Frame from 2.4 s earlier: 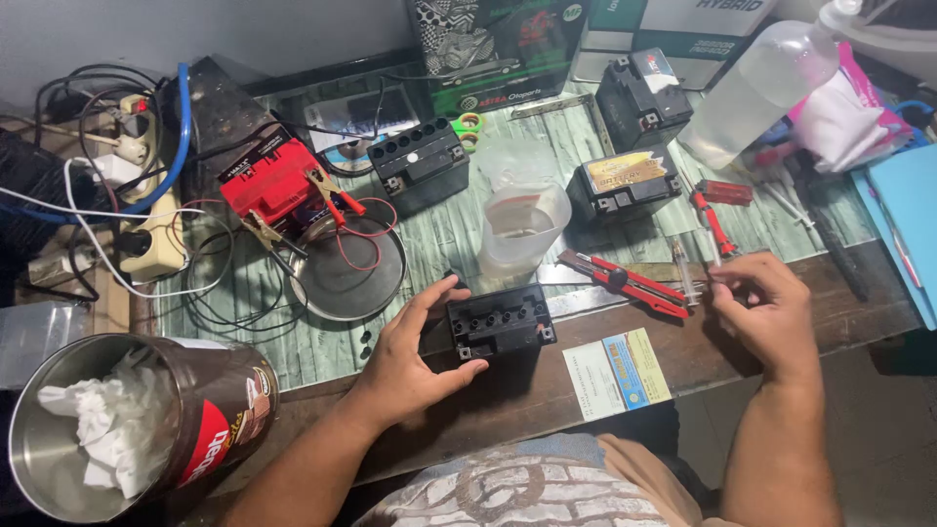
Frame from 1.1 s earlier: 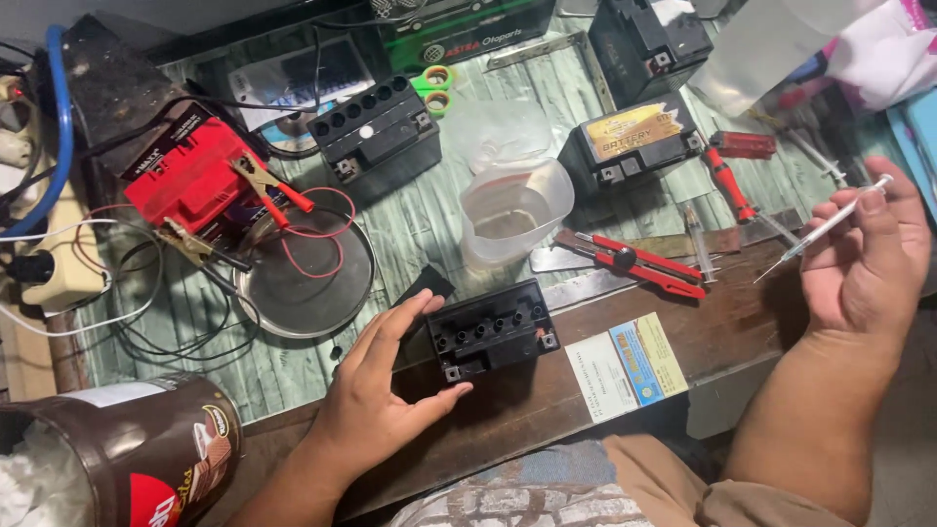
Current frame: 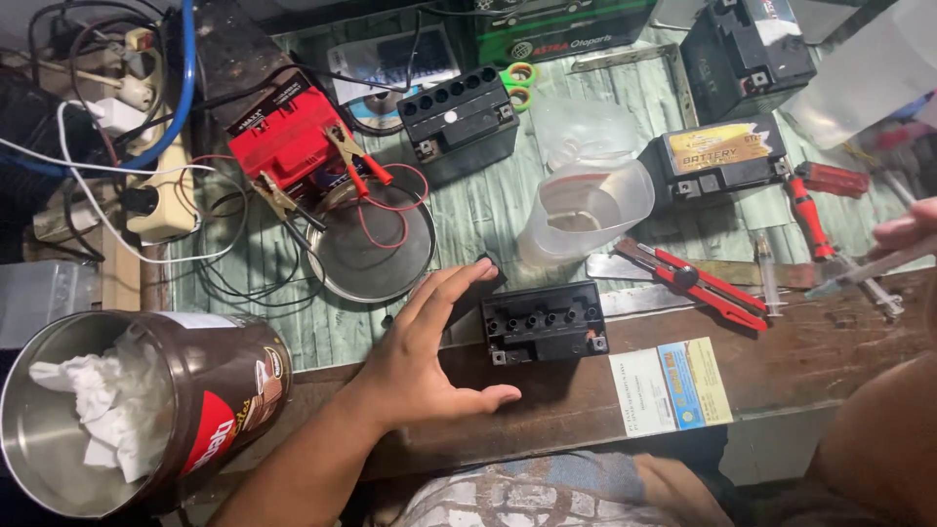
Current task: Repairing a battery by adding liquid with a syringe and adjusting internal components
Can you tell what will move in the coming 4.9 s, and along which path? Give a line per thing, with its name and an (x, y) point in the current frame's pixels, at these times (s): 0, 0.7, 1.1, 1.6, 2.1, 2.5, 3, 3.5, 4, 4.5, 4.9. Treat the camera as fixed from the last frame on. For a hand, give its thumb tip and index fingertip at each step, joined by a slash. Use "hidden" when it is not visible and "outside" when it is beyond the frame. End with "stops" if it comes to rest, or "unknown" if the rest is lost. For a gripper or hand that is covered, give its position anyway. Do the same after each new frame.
thin white syringe with a blue needle hub: hidden (675, 118) (631, 146) (606, 156) (595, 156) (583, 164) (564, 155) stops
left hand: (515, 392)/(485, 267) (580, 260)/(560, 170) (558, 254)/(545, 178) (551, 261)/(535, 175) (534, 229)/(502, 161) (537, 189)/(536, 168) (563, 175)/(542, 145) (565, 174)/(539, 156) (560, 169)/(538, 166) (563, 169)/(536, 174) (561, 169)/(531, 176)

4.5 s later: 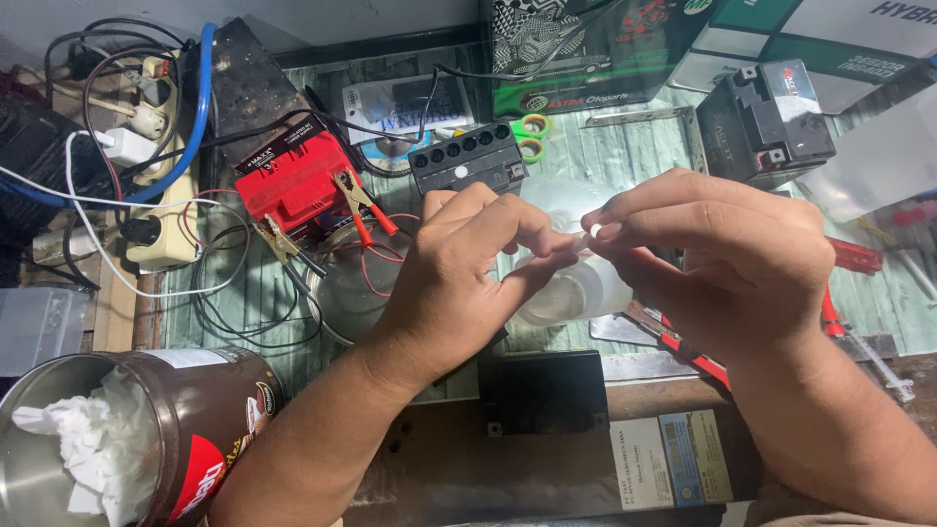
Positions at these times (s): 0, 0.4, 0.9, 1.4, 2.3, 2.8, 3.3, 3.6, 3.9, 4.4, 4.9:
left hand: (571, 252)/(543, 257) (569, 251)/(538, 259) (568, 250)/(540, 259) (567, 250)/(538, 262) (571, 251)/(535, 264) (566, 251)/(533, 263) (570, 254)/(534, 266) (545, 252)/(529, 264) (567, 256)/(540, 257) (575, 265)/(554, 246) (565, 255)/(539, 256)
right hand: (596, 244)/(609, 242) (597, 245)/(611, 241) (599, 246)/(614, 240) (596, 248)/(616, 242) (592, 244)/(626, 245) (599, 245)/(635, 241) (594, 237)/(605, 236) (588, 248)/(596, 243) (585, 250)/(596, 252) (589, 244)/(593, 245) (588, 238)/(592, 241)

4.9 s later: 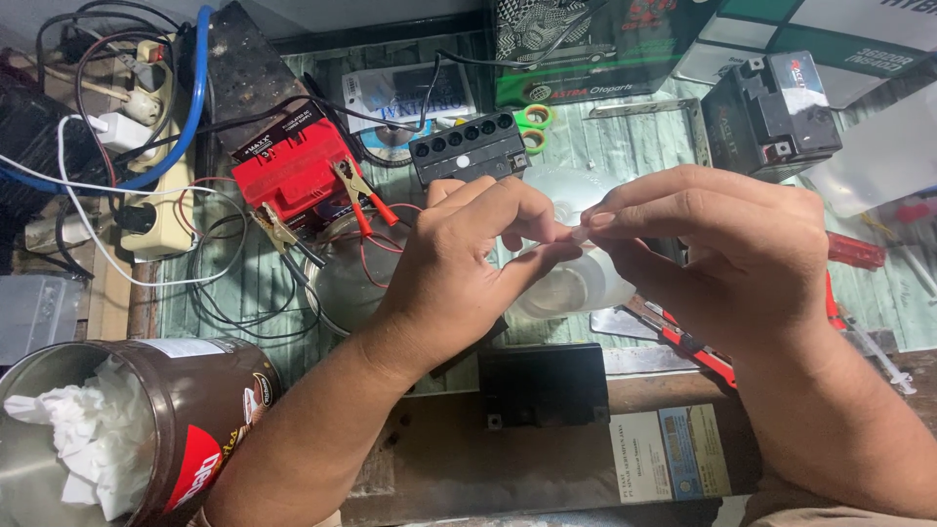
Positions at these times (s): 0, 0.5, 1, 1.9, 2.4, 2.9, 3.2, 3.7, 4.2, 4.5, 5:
thin white syringe with a blue needle hub: (577, 234) (579, 235) (581, 235) (585, 237) (589, 237) (590, 237) (592, 240) stops
right hand: (593, 228)/(598, 231) (598, 226)/(604, 230) (602, 226)/(606, 228) (604, 228)/(615, 229) (606, 233)/(622, 232) (609, 236)/(627, 232) (613, 230)/(632, 233) (608, 237)/(633, 236) (617, 241)/(642, 236) (623, 240)/(645, 235) (630, 236)/(651, 234)

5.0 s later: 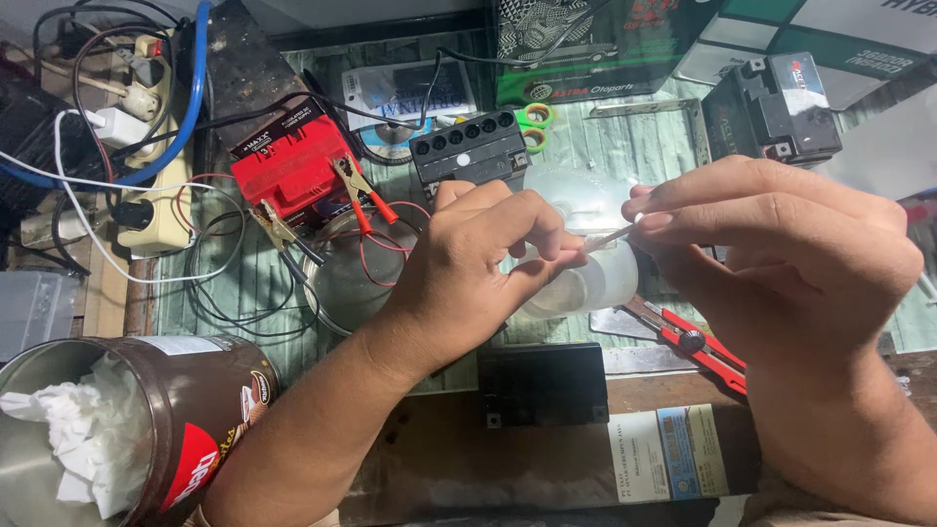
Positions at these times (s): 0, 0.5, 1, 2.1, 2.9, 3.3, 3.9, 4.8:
thin white syringe with a blue needle hub: (596, 243) (598, 242) (600, 243) (605, 243) (611, 246) (615, 249) (595, 231) (774, 275)
left hand: (582, 255)/(550, 259) (583, 256)/(551, 260) (582, 256)/(551, 260) (575, 256)/(555, 260) (578, 256)/(551, 262) (583, 259)/(552, 262) (583, 245)/(552, 253) (428, 374)/(453, 333)
right hand: (632, 235)/(653, 233) (641, 240)/(670, 231) (646, 237)/(676, 231) (671, 225)/(705, 231) (686, 231)/(730, 239) (687, 235)/(730, 256) (622, 273)/(709, 167) (893, 300)/(854, 239)

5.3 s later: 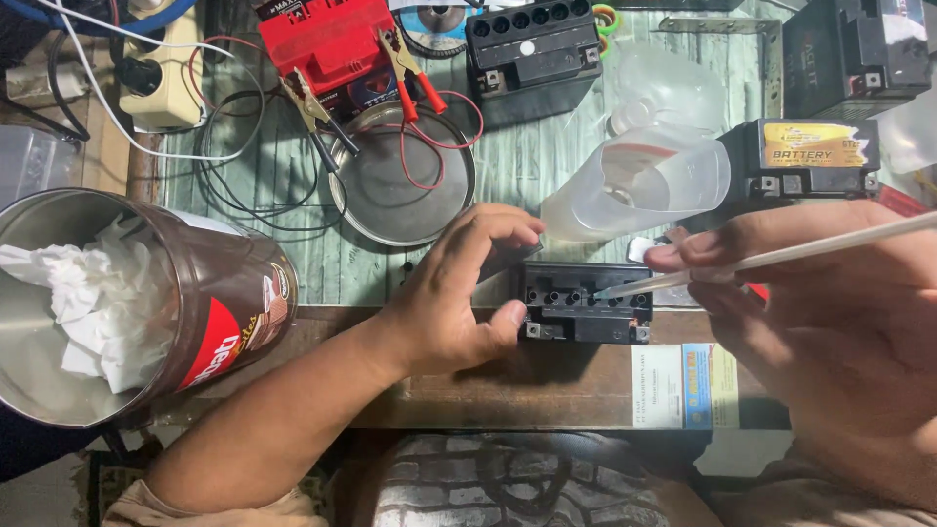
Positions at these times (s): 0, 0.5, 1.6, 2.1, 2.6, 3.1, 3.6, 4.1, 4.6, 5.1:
thin white syringe with a blue needle hub: (710, 272) (665, 267) (621, 277) (607, 272) (600, 273) (601, 273) (597, 273) stops
left hand: (522, 308)/(530, 245) (551, 365)/(556, 241) (551, 357)/(559, 236) (550, 357)/(560, 242) stops
right hand: (702, 282)/(700, 253) (719, 255)/(665, 246) (716, 241)/(598, 268) (602, 306)/(695, 222) (600, 304)/(690, 222) (604, 305)/(680, 226) (603, 309)/(668, 230) (599, 307)/(659, 232) (592, 310)/(658, 228) (598, 305)/(650, 233)

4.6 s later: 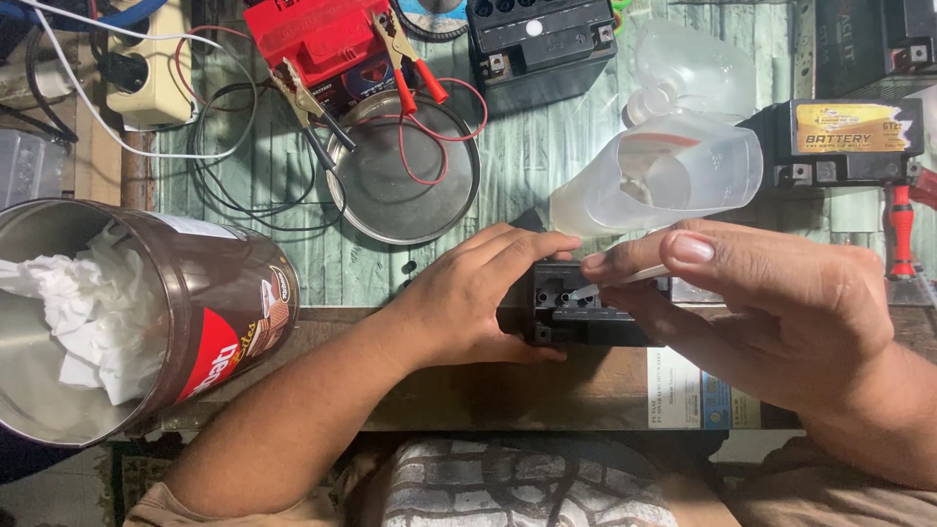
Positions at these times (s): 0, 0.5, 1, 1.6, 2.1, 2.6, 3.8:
thin white syringe with a blue needle hub: (612, 283) (609, 284) (604, 286) (597, 288) (592, 290) stops
right hand: (609, 318)/(686, 234) (616, 312)/(678, 239) (607, 319)/(665, 250) (615, 309)/(635, 256) (614, 315)/(630, 263) (612, 310)/(632, 270) (601, 310)/(623, 278)

